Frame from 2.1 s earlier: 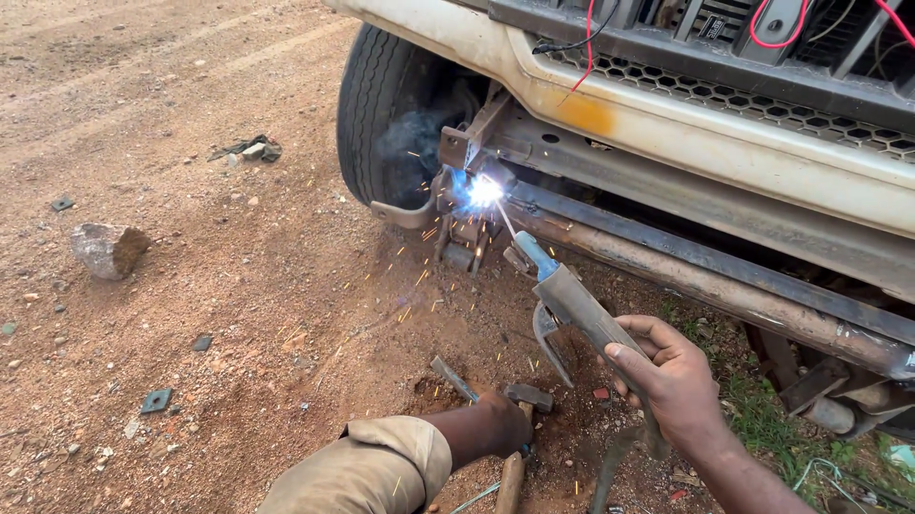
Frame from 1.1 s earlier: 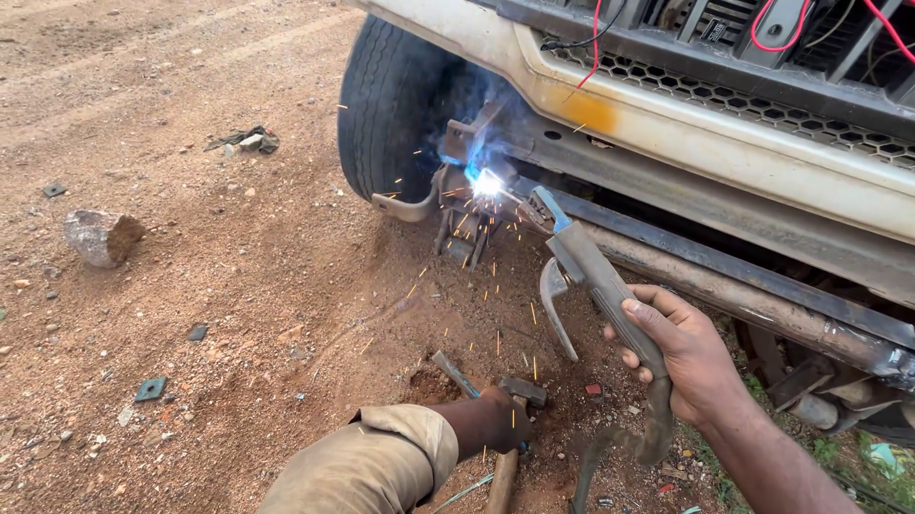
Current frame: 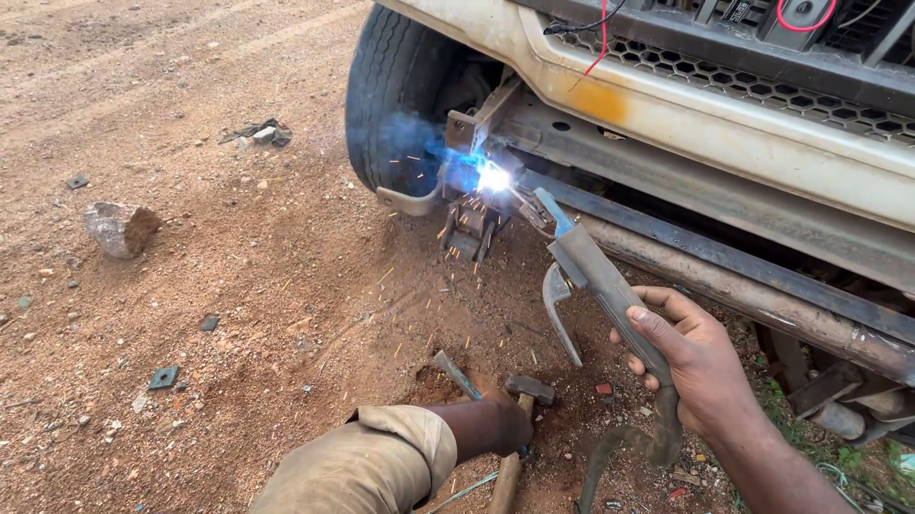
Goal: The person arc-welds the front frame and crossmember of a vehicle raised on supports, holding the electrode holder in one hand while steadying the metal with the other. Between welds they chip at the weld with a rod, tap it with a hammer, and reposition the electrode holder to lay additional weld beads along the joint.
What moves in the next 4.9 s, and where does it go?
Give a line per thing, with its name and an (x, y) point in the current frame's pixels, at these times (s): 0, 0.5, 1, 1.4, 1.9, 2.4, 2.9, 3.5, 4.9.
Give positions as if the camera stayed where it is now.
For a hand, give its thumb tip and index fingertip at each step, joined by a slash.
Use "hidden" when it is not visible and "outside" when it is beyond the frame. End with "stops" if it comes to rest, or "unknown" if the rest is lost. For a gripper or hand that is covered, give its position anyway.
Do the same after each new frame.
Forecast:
steel chisel: (460, 378) (461, 377) (458, 378) (460, 375) (461, 375) (474, 330) (531, 369) (557, 360) (554, 355)
left hand: (499, 449)/(504, 441) (497, 450)/(504, 439) (497, 451)/(502, 440) (500, 447)/(503, 437) (499, 446)/(505, 437) (529, 373)/(538, 367) (567, 330)/(584, 317) (592, 329)/(594, 333) (584, 328)/(587, 332)

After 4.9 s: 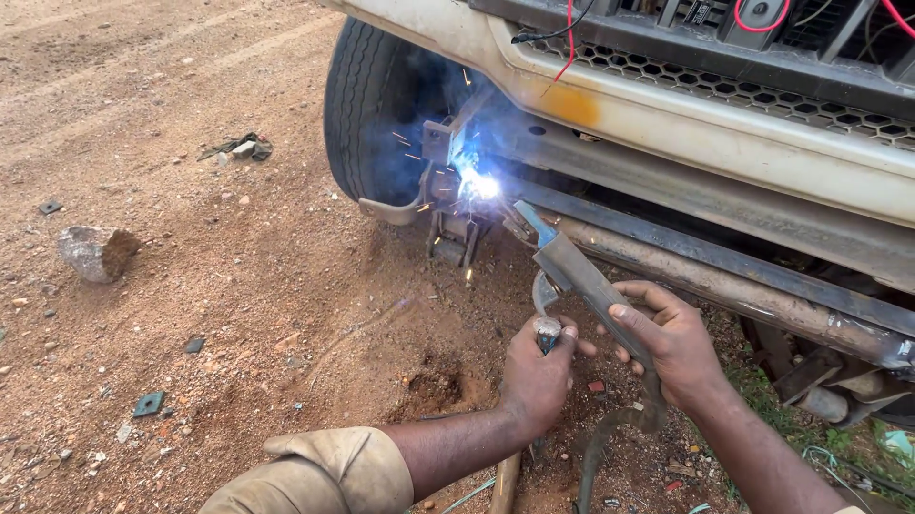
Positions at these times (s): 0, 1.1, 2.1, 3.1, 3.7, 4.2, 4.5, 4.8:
welding electrode holder: (580, 274) (563, 295) stops
right hand: (617, 310)/(609, 291) (594, 336)/(598, 305) stops

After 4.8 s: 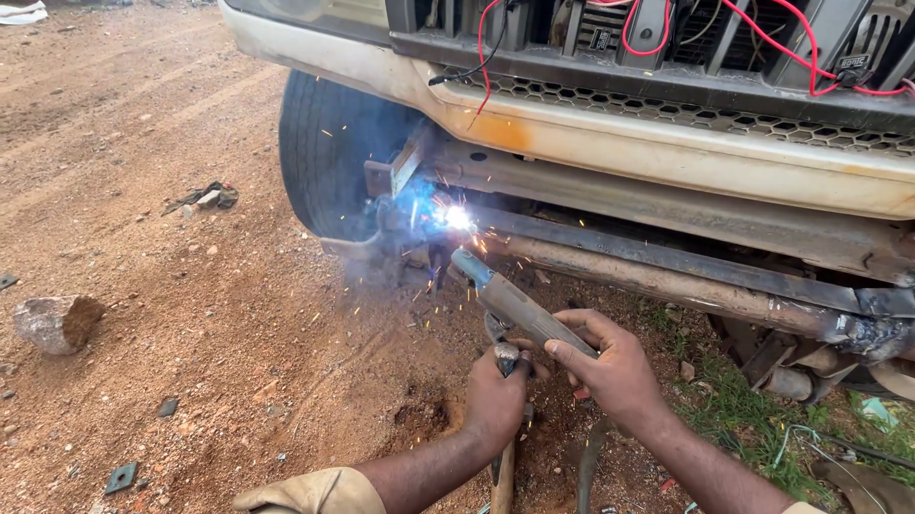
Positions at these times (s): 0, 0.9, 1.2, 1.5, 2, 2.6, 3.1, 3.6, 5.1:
welding electrode holder: (520, 308) (519, 308) (519, 307) (519, 308) (520, 311) (496, 307) (500, 306) (503, 299) (531, 285)
steel chisel: (505, 374) (503, 372) (503, 371) (504, 372) (504, 372) (487, 368) (490, 369) (489, 369) (504, 357)
left hand: (525, 355)/(533, 350) (524, 351)/(531, 348) (524, 352)/(531, 349) (525, 352)/(532, 349) (526, 349)/(533, 352) (509, 347)/(514, 357) (513, 344)/(511, 343) (510, 344)/(509, 333) (526, 341)/(513, 316)
right hand: (552, 347)/(554, 320) (547, 348)/(554, 321) (548, 348)/(552, 323) (546, 349)/(551, 323) (545, 351)/(550, 327) (521, 348)/(529, 318) (523, 340)/(530, 310) (529, 335)/(535, 308) (564, 306)/(553, 300)

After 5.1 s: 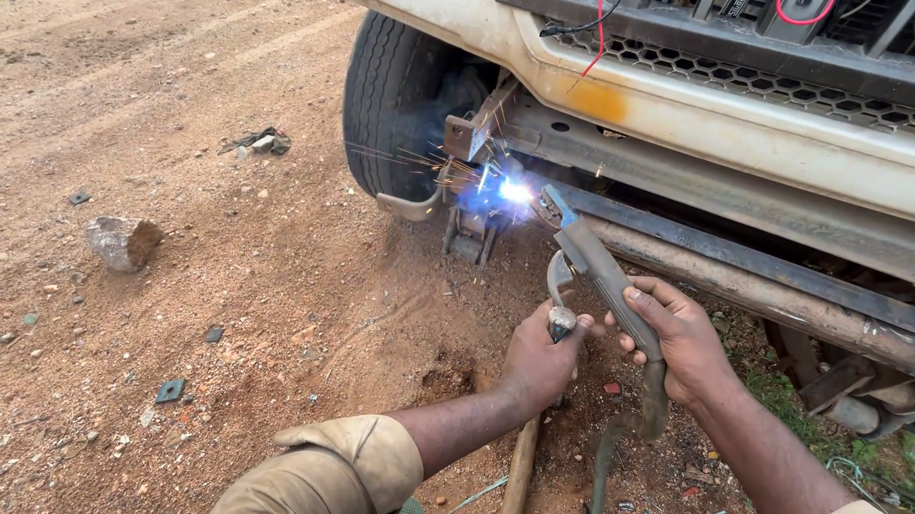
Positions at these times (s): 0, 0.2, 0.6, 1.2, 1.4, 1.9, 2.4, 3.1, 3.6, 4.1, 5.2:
left hand: (588, 321)/(574, 294) (588, 321)/(574, 295) (590, 320)/(580, 304) (593, 321)/(588, 322) (591, 321)/(579, 298) (589, 322)/(576, 300) (589, 317)/(574, 297) (587, 318)/(579, 322) stops

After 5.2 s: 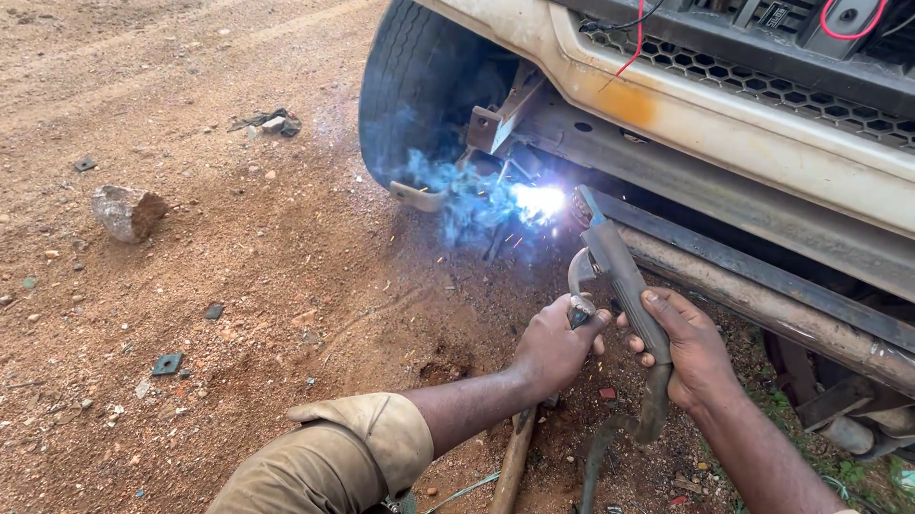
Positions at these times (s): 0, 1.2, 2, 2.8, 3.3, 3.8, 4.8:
welding electrode holder: (618, 266) (615, 265) (617, 269) (681, 432) (691, 432) (697, 446) (700, 476)
steel chisel: (578, 320) (573, 321) (568, 318) (436, 371) (379, 331) (368, 348) (368, 348)
thin metal rod: hidden hidden hidden (470, 385) (470, 385) (502, 376) (589, 289)
left hand: (606, 317)/(591, 325) (607, 313)/(592, 308) (601, 315)/(589, 318) (450, 386)/(443, 380) (385, 372)/(399, 367) (483, 370)/(484, 369) (563, 317)/(569, 312)
right hand: (651, 295)/(635, 293) (648, 290)/(633, 294) (645, 293)/(631, 293) (697, 454)/(707, 452) (702, 456)/(714, 445) (710, 469)/(719, 459) (720, 509)/(728, 486)

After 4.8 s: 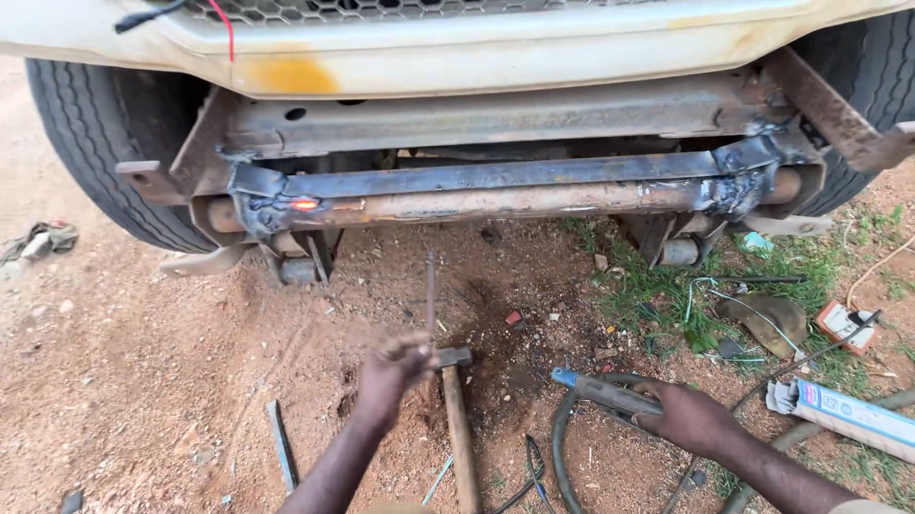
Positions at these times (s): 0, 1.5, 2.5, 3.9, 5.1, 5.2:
welding electrode holder: (615, 397) (721, 365) hidden (516, 228) (533, 230) (530, 218)
thin metal rod: (430, 303) (497, 211) (474, 202) hidden hidden hidden
left hand: (422, 345)/(425, 335) (532, 213)/(533, 209) (531, 208)/(525, 203) (557, 162)/(554, 146) (540, 185)/(553, 183) (536, 193)/(551, 192)
right hand: (640, 421)/(640, 390) (748, 387)/(750, 372) unknown

